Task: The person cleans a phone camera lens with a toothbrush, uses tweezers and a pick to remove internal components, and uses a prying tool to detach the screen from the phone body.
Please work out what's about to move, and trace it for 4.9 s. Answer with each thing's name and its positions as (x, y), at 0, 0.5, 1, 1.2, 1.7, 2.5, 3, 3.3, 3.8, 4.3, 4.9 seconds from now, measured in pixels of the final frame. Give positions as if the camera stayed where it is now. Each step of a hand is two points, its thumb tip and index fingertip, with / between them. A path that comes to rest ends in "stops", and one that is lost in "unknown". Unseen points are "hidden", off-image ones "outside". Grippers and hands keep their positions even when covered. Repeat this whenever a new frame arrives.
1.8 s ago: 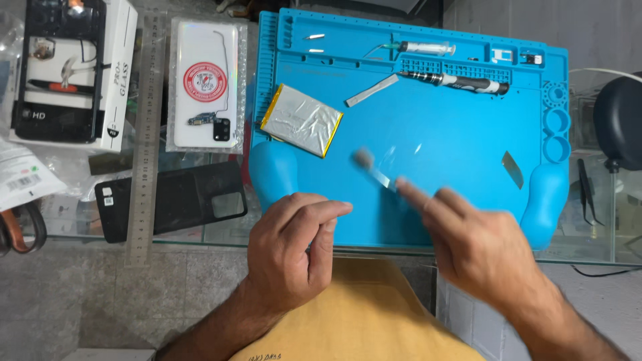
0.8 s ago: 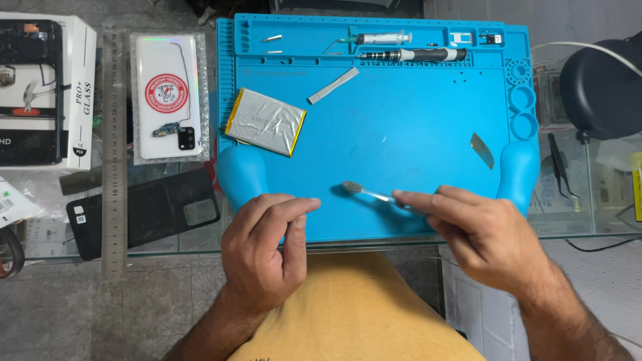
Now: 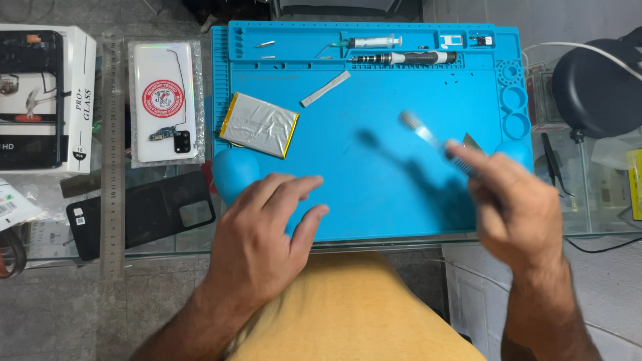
clear and blue toothbrush: (447, 152) (529, 119) (517, 121) (513, 123) (457, 139) (385, 260) (441, 139) (458, 131) (404, 253) (372, 341) (394, 249)
black and white precision screwdriver: (405, 59) (416, 53) (386, 31) (266, 30) (274, 71) stops
left hand: (326, 211)/(322, 183) (374, 60)/(386, 58) (355, 21)/(356, 30) (261, 45)/(247, 32) (283, 136)/(274, 87) (287, 187)/(296, 177) (283, 184)/(292, 175) (281, 183)/(289, 171) stops
right hand: (480, 196)/(454, 157) (538, 164)/(542, 125) (524, 161)/(529, 127) (521, 165)/(527, 130) (470, 168)/(474, 141) (430, 253)/(400, 230) (453, 179)/(441, 150) (464, 177)/(449, 145) (441, 279)/(418, 253) (419, 318)/(384, 298) (435, 283)/(412, 257)

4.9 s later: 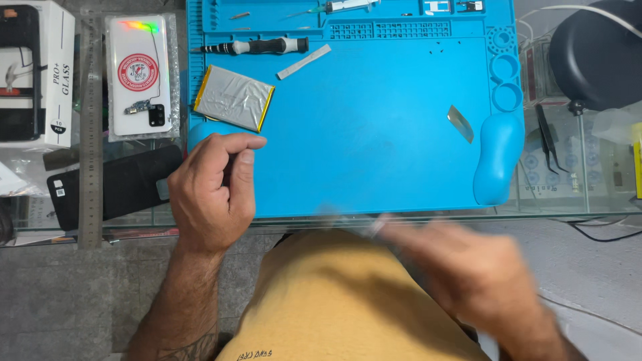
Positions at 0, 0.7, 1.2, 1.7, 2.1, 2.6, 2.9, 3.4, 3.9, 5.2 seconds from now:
clear and blue toothbrush: (377, 228) (400, 194) (427, 180) (407, 248) (533, 183) (545, 152) (555, 149) stops
left hand: (250, 154)/(261, 145) (256, 155)/(268, 149) (265, 158)/(276, 151) (257, 154)/(267, 146) (252, 152)/(259, 142) (253, 144)/(260, 139) (248, 161)/(236, 143) (472, 192)/(471, 178) outside outside
right hand: (415, 262)/(391, 235) (427, 227)/(407, 199) (422, 240)/(401, 211) (450, 271)/(427, 247) (534, 222)/(543, 190) (550, 197)/(557, 161) (577, 218)/(580, 199) outside outside outside

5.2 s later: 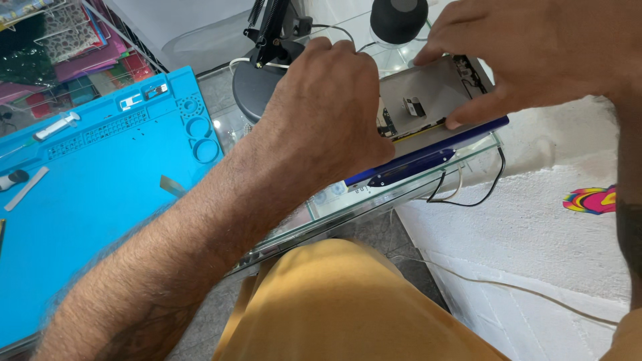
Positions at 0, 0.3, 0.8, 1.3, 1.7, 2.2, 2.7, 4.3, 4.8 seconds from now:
black curved tweezers: hidden hidden hidden hidden hidden hidden hidden (278, 167) (232, 322)
left hand: (382, 145)/(361, 114) (388, 153)/(359, 114) (390, 156)/(360, 103) (348, 201)/(317, 97) (356, 216)/(307, 124) (364, 203)/(317, 120) (358, 203)/(321, 123) unknown
right hand: (453, 129)/(429, 63) (449, 134)/(427, 69) (453, 133)/(428, 75) (453, 129)/(424, 69) (459, 135)/(418, 69) (483, 125)/(436, 62) (470, 126)/(421, 67) (267, 178)/(268, 184) (205, 360)/(223, 334)

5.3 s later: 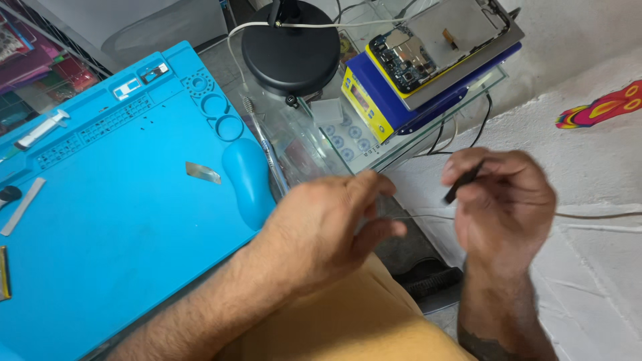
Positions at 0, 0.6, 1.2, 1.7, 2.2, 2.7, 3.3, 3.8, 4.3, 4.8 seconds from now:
black curved tweezers: (465, 180) (466, 101) (453, 99) (440, 100) (439, 101) (440, 101) (448, 93) (461, 96) (403, 175) (295, 170)
opened phone body with screen: (439, 41) (439, 41) (439, 41) (439, 41) (439, 41) (439, 41) (441, 44) (410, 38) (139, 227) (116, 235)
left hand: (407, 233)/(390, 201) (390, 86)/(382, 35) (373, 78)/(364, 46) (389, 85)/(370, 60) (401, 99)/(388, 40) (421, 120)/(387, 15) (420, 92)/(405, 10) (392, 80)/outside (91, 314)/(6, 250) (31, 297)/(61, 283)
right hand: (454, 200)/(474, 176) (476, 114)/(465, 99) (470, 105)/(454, 94) (452, 104)/(441, 93) (445, 106)/(441, 97) (449, 103)/(444, 97) (455, 98)/(451, 91) (464, 104)/(466, 94) (403, 180)/(401, 166) (294, 170)/(293, 165)

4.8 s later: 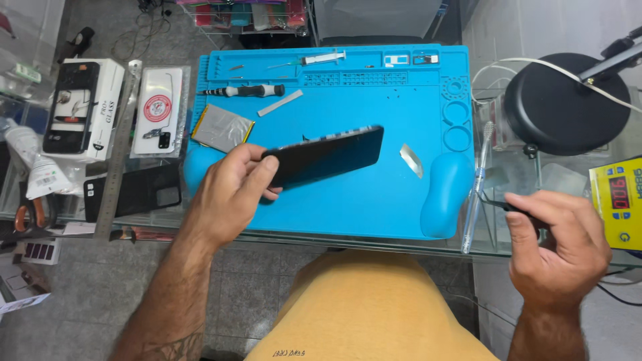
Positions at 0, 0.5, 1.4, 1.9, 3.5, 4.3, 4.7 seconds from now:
black curved tweezers: (514, 209) (527, 207) (508, 188) (508, 188) hidden hidden hidden
opened phone body with screen: (321, 157) (328, 146) (319, 177) (322, 180) (338, 176) stops
black phone back cover: (133, 193) (133, 193) (133, 193) (133, 193) (133, 193) (128, 189) (133, 210)
steel ruler: (120, 150) (120, 150) (120, 150) (120, 150) (120, 150) (104, 140) (87, 133)
left hand: (274, 167)/(276, 167) (301, 192)/(268, 164) (293, 212)/(277, 139) (295, 207)/(273, 132) outside (52, 230)/(55, 230) (25, 219)/(29, 216)
right hand: (515, 209)/(514, 203) (523, 203)/(526, 196) (385, 209)/(393, 170) (278, 218)/(297, 152) (366, 226)/(385, 232) (148, 235)/(124, 190) (146, 236)/(128, 205)

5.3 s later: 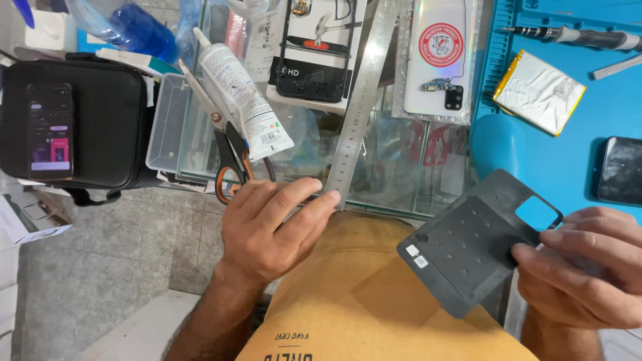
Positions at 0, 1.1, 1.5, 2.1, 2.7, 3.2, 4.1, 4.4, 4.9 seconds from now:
black phone back cover: (480, 242) (431, 199) (426, 192) (414, 208) (411, 203) (419, 205) (404, 255) (406, 211) (298, 6)
steel ruler: (363, 90) (360, 84) (372, 81) (381, 83) (381, 83) (385, 90) (386, 80) stops
left hand: (329, 203)/(333, 204) (344, 214)/(339, 210) (353, 208)/(353, 211) (386, 261)/(395, 258) (392, 254)/(400, 254) (397, 258)/(405, 256) (365, 307)/(372, 301) (340, 289)/(345, 283) (301, 72)/(301, 122)
right hand: (533, 266)/(513, 259) (456, 224)/(458, 223) (465, 226)/(455, 218) (518, 137)/(475, 76) (440, 146)/outside (453, 111)/(426, 0) (561, 185)/(549, 133) (521, 250)/(521, 228) (482, 239)/(478, 232)

